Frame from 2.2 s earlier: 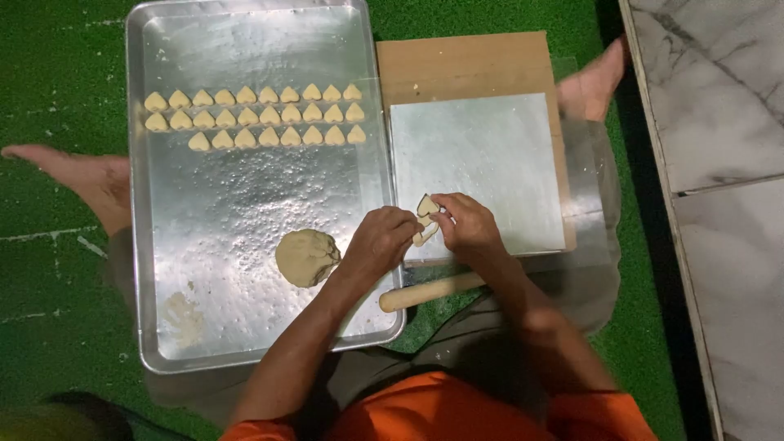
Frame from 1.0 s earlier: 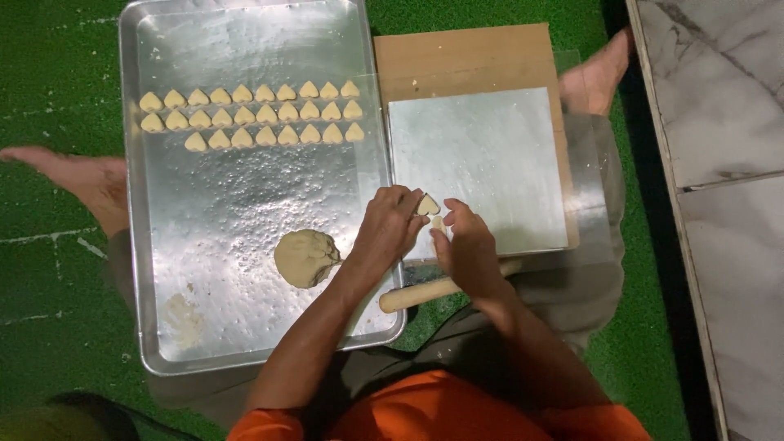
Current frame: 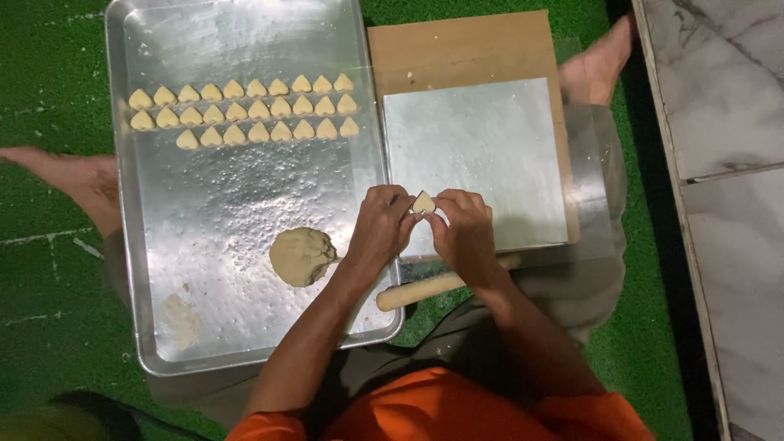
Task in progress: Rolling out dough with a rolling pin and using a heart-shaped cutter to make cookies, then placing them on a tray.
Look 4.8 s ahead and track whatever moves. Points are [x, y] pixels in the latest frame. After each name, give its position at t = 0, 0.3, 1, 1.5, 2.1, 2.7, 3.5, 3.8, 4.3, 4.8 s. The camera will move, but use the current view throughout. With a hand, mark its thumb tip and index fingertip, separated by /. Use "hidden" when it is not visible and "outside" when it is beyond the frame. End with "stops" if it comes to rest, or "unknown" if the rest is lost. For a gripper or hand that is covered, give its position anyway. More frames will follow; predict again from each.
heart-shaped metal cookie cutter: [423, 203] [424, 202] [413, 192] [402, 184] [409, 176] stops
heart-shaped dough cookie: [423, 203] [424, 203] [424, 204] [424, 204] [423, 205] [421, 208] [424, 210] [431, 213] [429, 214] [420, 227]
left hand: [422, 213]/[416, 200] [421, 211]/[417, 200] [415, 215]/[410, 178] [397, 193]/[403, 181] [416, 216]/[416, 194] [416, 221]/[420, 197] [417, 215]/[426, 206] [405, 221]/[414, 207] [423, 221]/[424, 199] [417, 247]/[415, 220]
right hand: [427, 214]/[431, 203] [428, 214]/[433, 200] [426, 220]/[435, 194] [424, 214]/[431, 193] [426, 215]/[428, 193] [426, 218]/[424, 200] [429, 220]/[425, 208] [445, 212]/[431, 197] [438, 221]/[432, 196] [425, 241]/[417, 214]

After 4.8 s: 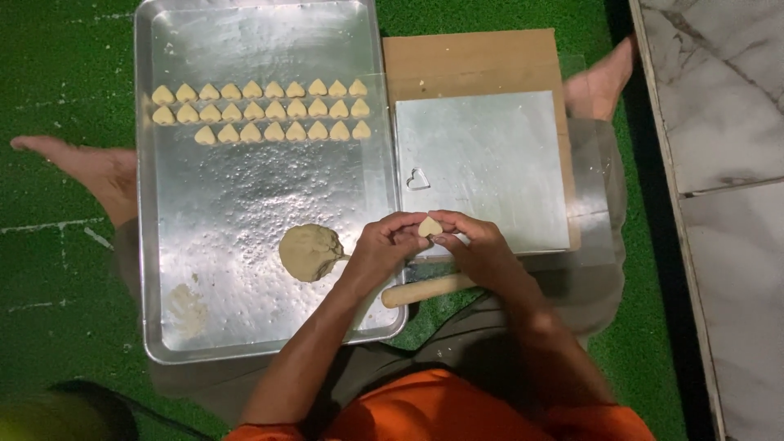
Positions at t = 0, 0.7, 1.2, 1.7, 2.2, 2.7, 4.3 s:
heart-shaped dough cookie: [429, 227] [421, 233] [333, 208] [198, 180] [190, 168] [160, 138] [164, 139]
left hand: [426, 246]/[424, 220] [419, 248]/[418, 226] [341, 216]/[339, 199] [206, 192]/[197, 175] [195, 175]/[191, 168] [161, 137]/[171, 147] [266, 206]/[263, 196]
right hand: [434, 240]/[427, 214] [431, 226]/[425, 210] [497, 211]/[501, 196] [499, 213]/[498, 205] [495, 215]/[496, 205] stops

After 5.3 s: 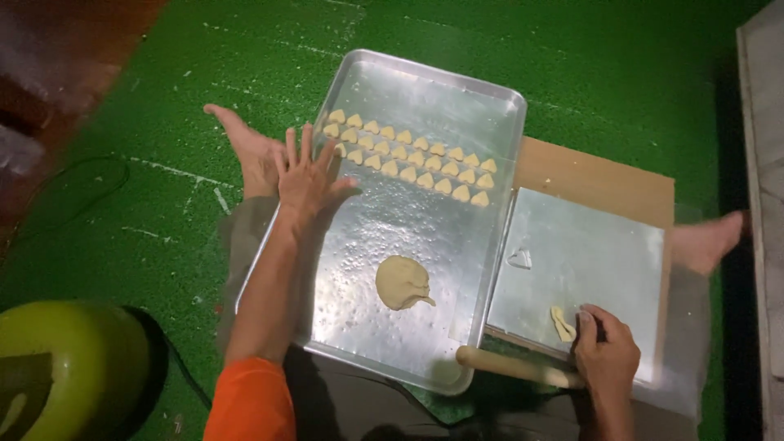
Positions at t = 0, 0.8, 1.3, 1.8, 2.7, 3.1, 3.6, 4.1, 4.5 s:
small piece of dough: [562, 325] [562, 325] [562, 325] [562, 325] [562, 325] [562, 325] [562, 325] [562, 325] [548, 315]
left hand: [360, 184]/[336, 141] [355, 177]/[339, 138] [403, 325]/[407, 267] [413, 306]/[410, 263] [417, 297]/[420, 270] [415, 300]/[420, 273] [412, 302]/[421, 277] [420, 307]/[419, 263] [464, 320]/[470, 294]
right hand: [586, 321]/[588, 313] [588, 320]/[592, 312] [567, 312]/[569, 301] [414, 300]/[419, 280] [429, 294]/[427, 292] [431, 302]/[438, 306] [444, 322]/[446, 316] [573, 325]/[579, 301] [552, 318]/[555, 315]

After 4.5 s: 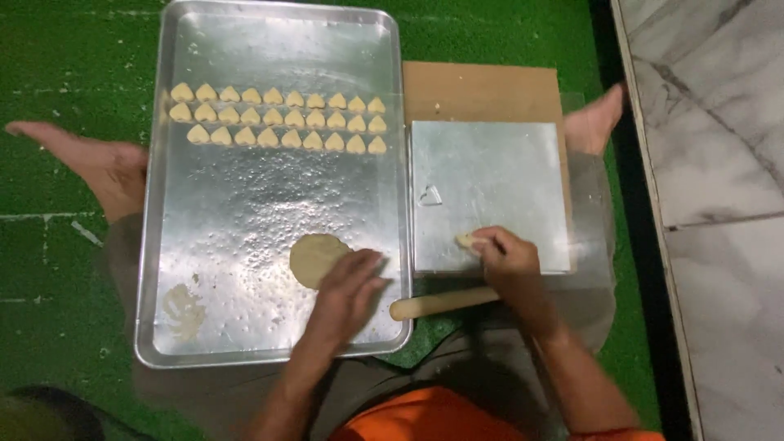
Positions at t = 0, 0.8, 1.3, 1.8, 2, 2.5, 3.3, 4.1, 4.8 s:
small piece of dough: [467, 241] [302, 267] [332, 246] [340, 248] [366, 261] [372, 260] [401, 258] [410, 257] [413, 256]
left hand: [385, 276]/[384, 248] [310, 269]/[312, 255] [326, 240]/[334, 235] [339, 252]/[340, 237] [359, 266]/[363, 246] [368, 264]/[364, 242] [389, 257]/[389, 251] [396, 262]/[404, 255] [403, 265]/[399, 244]
right hand: [469, 243]/[472, 239] [356, 264]/[355, 262] [351, 269]/[356, 260] [396, 261]/[383, 249] [373, 269]/[372, 247] [387, 262]/[380, 250] [399, 266]/[402, 243] [404, 263]/[408, 229] [411, 266]/[416, 234]

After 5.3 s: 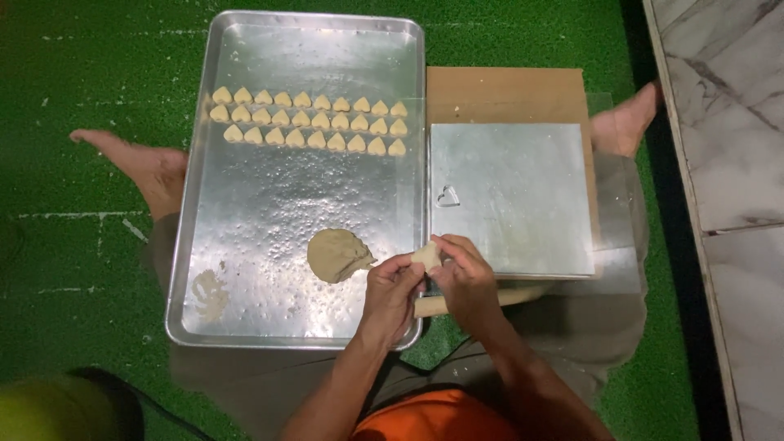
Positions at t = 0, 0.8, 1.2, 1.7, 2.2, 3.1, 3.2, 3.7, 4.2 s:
small piece of dough: [426, 256] [434, 259] [431, 268] [431, 259] [432, 260] [449, 255] [449, 258] [446, 257] [441, 255]
left hand: [422, 263]/[425, 258] [426, 267]/[424, 248] [425, 271]/[433, 262] [425, 258]/[436, 255] [427, 260]/[429, 253] [438, 261]/[439, 250] [436, 265]/[439, 248] [434, 261]/[437, 248] [434, 260]/[434, 252]
right hand: [438, 259]/[434, 239] [444, 257]/[437, 241] [432, 268]/[446, 253] [427, 275]/[434, 241] [450, 262]/[449, 252] [448, 267]/[460, 233] [450, 268]/[469, 230] [448, 267]/[456, 246] [448, 264]/[453, 243]

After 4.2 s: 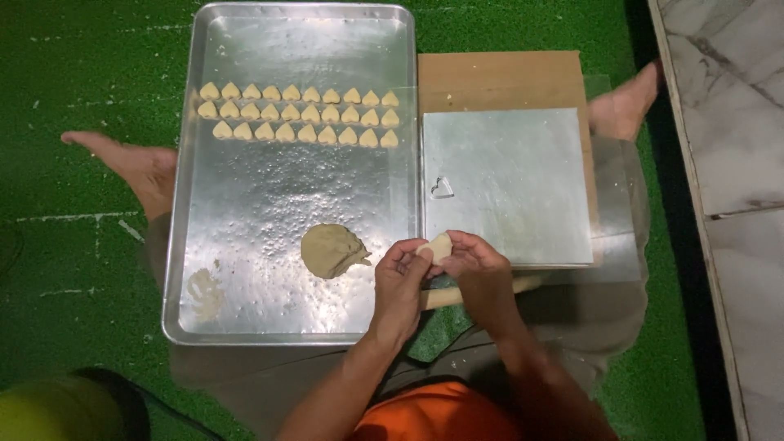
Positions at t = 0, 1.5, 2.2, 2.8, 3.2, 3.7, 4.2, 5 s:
left hand: [430, 253]/[430, 245] [439, 254]/[440, 247] [436, 259]/[437, 246] [446, 259]/[444, 243] [444, 249]/[449, 242] [445, 262]/[447, 245] [447, 262]/[442, 231] [456, 267]/[442, 226]
right hand: [445, 256]/[449, 234] [453, 260]/[468, 232] [443, 258]/[460, 235] [450, 262]/[467, 234] [462, 259]/[479, 229] [461, 255]/[478, 231] [461, 262]/[461, 251] [457, 262]/[475, 241]

